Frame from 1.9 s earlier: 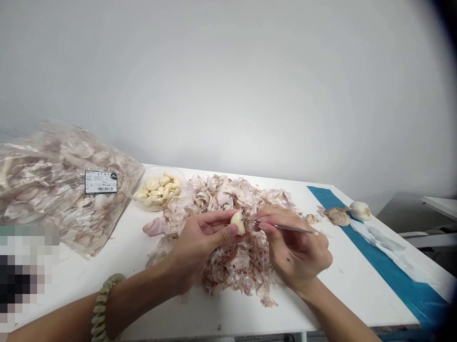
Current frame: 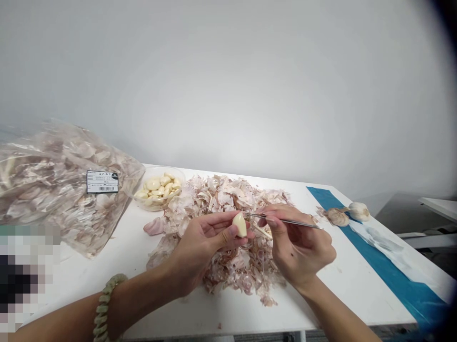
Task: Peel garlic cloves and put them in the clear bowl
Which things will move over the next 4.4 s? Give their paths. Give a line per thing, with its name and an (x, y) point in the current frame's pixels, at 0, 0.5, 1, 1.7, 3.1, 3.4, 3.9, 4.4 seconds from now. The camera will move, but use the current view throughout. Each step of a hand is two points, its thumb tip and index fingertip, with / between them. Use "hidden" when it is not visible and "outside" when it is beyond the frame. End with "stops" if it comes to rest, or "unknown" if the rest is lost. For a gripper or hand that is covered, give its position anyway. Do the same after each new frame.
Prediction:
metal tweezers: (282, 220) (287, 217) (282, 218) (284, 233) (287, 234) (285, 231) (284, 224) (286, 223)
left hand: (245, 225)/(246, 214) (245, 227)/(252, 215) (243, 220)/(257, 215) (242, 220)/(250, 204) stops
right hand: (268, 218)/(271, 216) (271, 215)/(274, 211) (266, 215)/(268, 215) (262, 227)/(267, 222) (265, 227)/(268, 225) (265, 225)/(267, 222) (268, 222)/(271, 219) (271, 219)/(275, 216)

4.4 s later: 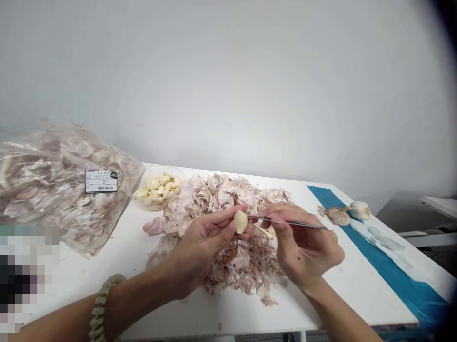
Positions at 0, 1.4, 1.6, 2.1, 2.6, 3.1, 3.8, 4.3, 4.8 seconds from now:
left hand: (242, 221)/(249, 205) (241, 219)/(251, 207) (245, 227)/(250, 209) (242, 220)/(247, 208) (243, 222)/(248, 208) (243, 224)/(246, 210) (243, 225)/(246, 209) (242, 222)/(247, 210) (244, 226)/(242, 214)

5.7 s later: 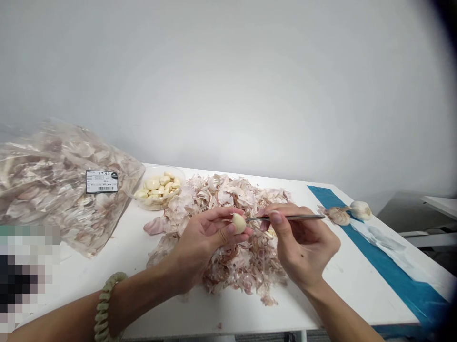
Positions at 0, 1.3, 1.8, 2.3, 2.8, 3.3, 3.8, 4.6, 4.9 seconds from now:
metal tweezers: (285, 218) (284, 227) (284, 222) stops
left hand: (243, 223)/(242, 215) (242, 220)/(242, 213) (242, 224)/(243, 213) (242, 221)/(243, 214) (242, 224)/(245, 215) (243, 225)/(248, 218) (245, 228)/(253, 226) (244, 224)/(252, 220) (247, 228)/(248, 224)
right hand: (270, 217)/(269, 218) (263, 224)/(267, 220) (269, 220)/(271, 218) stops

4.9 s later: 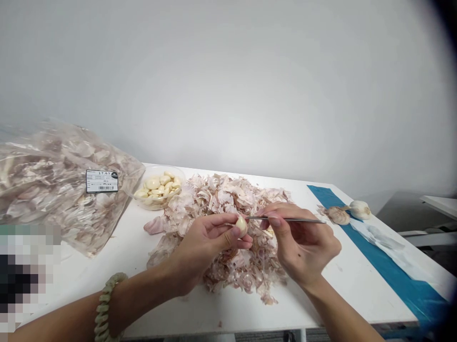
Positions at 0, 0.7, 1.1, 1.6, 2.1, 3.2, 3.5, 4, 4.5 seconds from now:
pale garlic clove: (241, 226) (234, 218) (231, 217) (230, 215) (231, 217) (233, 218) (234, 220) (231, 218) (229, 212)
left hand: (247, 227)/(249, 224) (242, 223)/(237, 212) (240, 222)/(236, 210) (238, 221)/(234, 207) (240, 224)/(238, 210) (242, 227)/(237, 211) (244, 229)/(239, 214) (239, 222)/(236, 211) (231, 211)/(236, 204)
right hand: (270, 219)/(271, 216) (269, 213)/(269, 212) (266, 215)/(268, 210) (260, 221)/(261, 218) (263, 220)/(261, 221) (265, 214)/(268, 213) (266, 213)/(266, 211) stops

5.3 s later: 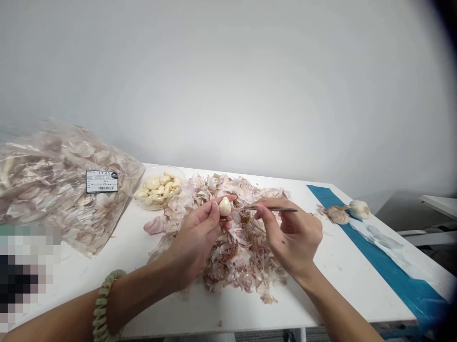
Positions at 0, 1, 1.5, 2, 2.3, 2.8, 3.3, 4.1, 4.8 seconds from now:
pale garlic clove: (225, 206) (234, 212) (234, 212) (235, 213) (233, 211) (227, 206) (224, 202) (226, 204) (232, 213)
metal tweezers: (271, 209) (278, 219) (278, 222) (278, 223) (277, 226) (269, 233) (268, 220) (265, 198) (276, 211)
left hand: (222, 203)/(233, 204) (239, 214)/(243, 213) (240, 215)/(240, 212) (239, 214)/(242, 213) (236, 213)/(239, 212) (227, 206)/(234, 213) (221, 199)/(233, 202) (226, 207)/(230, 207) (236, 213)/(233, 206)
right hand: (261, 208)/(258, 209) (261, 220)/(259, 215) (259, 221)/(258, 220) (261, 221)/(260, 220) (262, 224)/(257, 225) (253, 231)/(250, 235) (254, 222)/(250, 224) (260, 201)/(257, 199) (267, 213)/(263, 208)

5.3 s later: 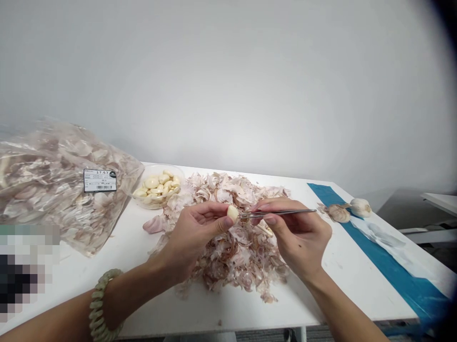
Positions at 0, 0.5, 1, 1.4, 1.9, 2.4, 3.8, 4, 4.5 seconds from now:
metal tweezers: (278, 213) (280, 216) (280, 219) (280, 222) (277, 220) (273, 229) (275, 219) (276, 222) (278, 222)
left hand: (237, 216)/(232, 211) (237, 219)/(232, 211) (236, 217)/(230, 213) (233, 211)/(229, 210) (232, 207)/(230, 210) (228, 204)/(232, 209) (238, 215)/(231, 206) stops
right hand: (263, 216)/(262, 210) (262, 218)/(261, 215) (261, 221)/(263, 219) (262, 222)/(261, 225) (258, 222)/(260, 216) (256, 227)/(254, 228) (258, 219)/(258, 215) (256, 220)/(257, 217) (259, 220)/(260, 220)

